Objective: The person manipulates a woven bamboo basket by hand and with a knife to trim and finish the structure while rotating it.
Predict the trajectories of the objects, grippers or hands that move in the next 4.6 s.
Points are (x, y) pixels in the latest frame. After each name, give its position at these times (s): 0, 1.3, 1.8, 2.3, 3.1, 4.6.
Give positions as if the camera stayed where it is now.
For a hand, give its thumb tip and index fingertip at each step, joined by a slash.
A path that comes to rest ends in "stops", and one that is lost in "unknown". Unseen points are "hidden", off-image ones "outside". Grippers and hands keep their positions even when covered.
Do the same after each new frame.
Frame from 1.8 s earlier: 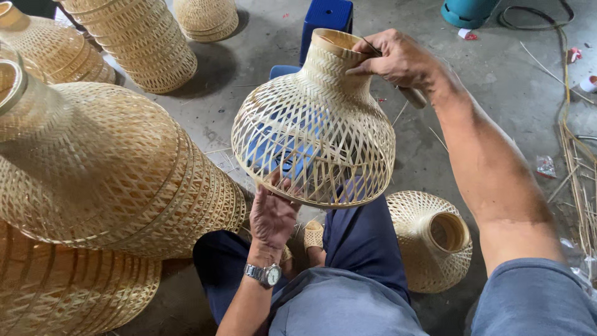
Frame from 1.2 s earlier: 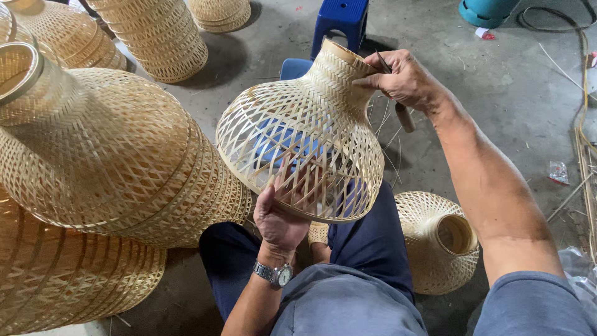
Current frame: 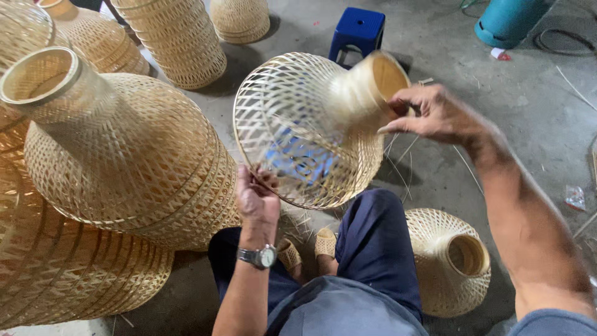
woven bamboo lampshade basket: (317, 129) (330, 110) (336, 120) (317, 171) (304, 192) (304, 195)
wooden-handled knife: (412, 112) (420, 171) (433, 165) (417, 217) (407, 225) (416, 233)
left hand: (239, 168)/(256, 167) (260, 164)/(266, 154) (254, 151)/(244, 129) (242, 193)/(245, 176) (239, 230)/(232, 206) (225, 216)/(229, 196)
right hand: (392, 130)/(385, 111) (402, 144)/(400, 141) (410, 153)/(409, 149) (395, 196)/(395, 195) (384, 218)/(382, 215) (394, 229)/(392, 222)

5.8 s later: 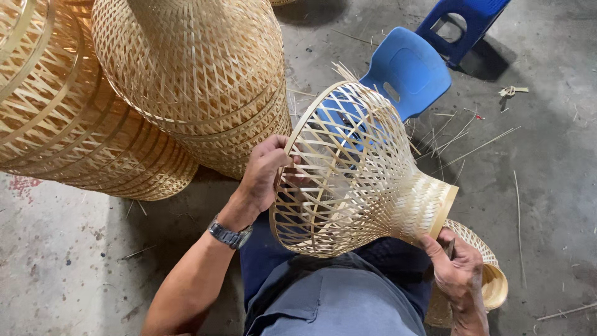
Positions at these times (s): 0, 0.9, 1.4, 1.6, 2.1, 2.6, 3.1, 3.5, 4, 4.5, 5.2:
woven bamboo lampshade basket: (352, 174) (352, 173) (363, 169) (368, 164) (380, 146) (381, 156) (373, 163) (374, 165) (386, 145) stops
wooden-handled knife: (449, 252) (447, 251) (454, 251) (458, 252) (465, 250) (460, 253) (463, 252) (462, 256) (461, 248) stops
left hand: (291, 157)/(294, 149) (290, 172)/(294, 146) (297, 172)/(290, 143) (280, 159)/(291, 153) (293, 168)/(295, 151) (334, 168)/(297, 115) (292, 151)/(298, 130) (291, 153)/(299, 135) (303, 145)/(306, 134) (319, 149)/(309, 129) (324, 142)/(287, 99)
right hand: (424, 240)/(423, 230) (425, 240)/(423, 231) (431, 236)/(435, 230) (436, 236)/(438, 231) (440, 228)/(442, 222) (435, 233)/(439, 233) (439, 234)/(442, 230) (439, 239)/(441, 237) (451, 220)/(450, 213) (442, 221)/(442, 216) (435, 222)/(447, 230)

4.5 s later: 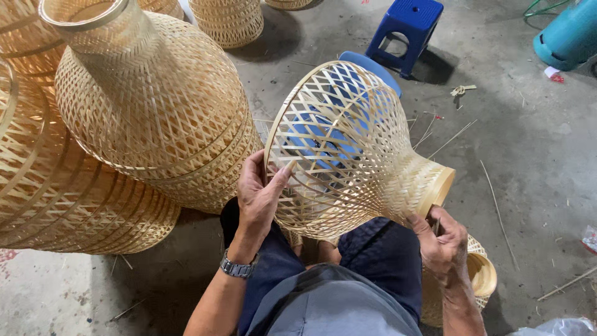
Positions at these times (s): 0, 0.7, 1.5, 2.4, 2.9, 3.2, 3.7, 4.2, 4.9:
woven bamboo lampshade basket: (347, 152) (348, 150) (336, 150) (339, 156) (341, 153) (343, 159) (343, 165) (344, 166) (344, 140)
left hand: (288, 168)/(277, 151) (290, 160)/(252, 127) (251, 168)/(254, 151) (266, 170)/(268, 155) (264, 176)/(266, 163) (267, 171)/(272, 164) (268, 175)/(270, 163) (269, 179)/(271, 166) (282, 187)/(266, 176)
right hand: (412, 215)/(412, 211) (406, 217)/(418, 223) (403, 214)/(403, 209) (411, 216)/(408, 215) (412, 218)/(411, 218) (418, 221)/(416, 217) (416, 227)/(413, 224) (412, 228)/(410, 219) (418, 210)/(413, 210)

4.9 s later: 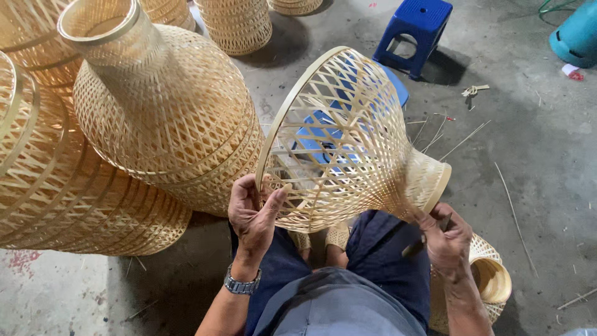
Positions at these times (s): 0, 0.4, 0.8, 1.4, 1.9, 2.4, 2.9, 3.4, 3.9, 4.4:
woven bamboo lampshade basket: (343, 145) (347, 144) (354, 140) (351, 142) (355, 128) (355, 134) (357, 136) (351, 140) (352, 132) (353, 144)
wooden-handled knife: (429, 236) (436, 227) (437, 224) (435, 223) (430, 214) (436, 214) (445, 209) (440, 213) (433, 219) (443, 219)
left hand: (281, 192)/(266, 182) (258, 157)/(272, 156) (270, 162)/(278, 159) (281, 152)/(280, 140) (277, 163)/(279, 149) (288, 142)/(288, 131) (319, 173)/(307, 149) (317, 172)/(309, 158) (308, 159)/(302, 156) (267, 146)/(250, 128)
right hand: (420, 213)/(416, 212) (415, 212)/(417, 209) (421, 199)/(419, 203) (413, 209)/(411, 204) (427, 179)/(424, 188) (425, 187)/(417, 188) (423, 193)/(419, 194) (416, 196)/(418, 205) (409, 201)/(420, 207) (418, 204)/(421, 207)

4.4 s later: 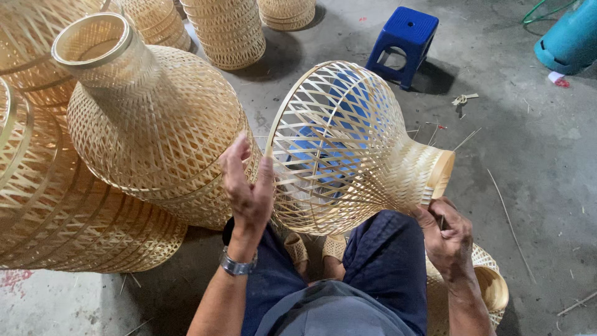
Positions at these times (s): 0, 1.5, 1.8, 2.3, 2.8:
woven bamboo lampshade basket: (349, 151) (349, 118) (342, 107) (353, 115) (343, 121)
wooden-handled knife: (440, 224) (408, 205) (410, 203) (400, 198) (506, 154)
left hand: (265, 155)/(248, 137) (280, 150)/(284, 133) (286, 152)/(288, 133) (289, 153)/(291, 135) (261, 157)/(266, 140)
right hand: (415, 210)/(418, 213) (338, 186)/(349, 132) (332, 180)/(343, 123) (337, 179)/(315, 143) (488, 129)/(510, 119)

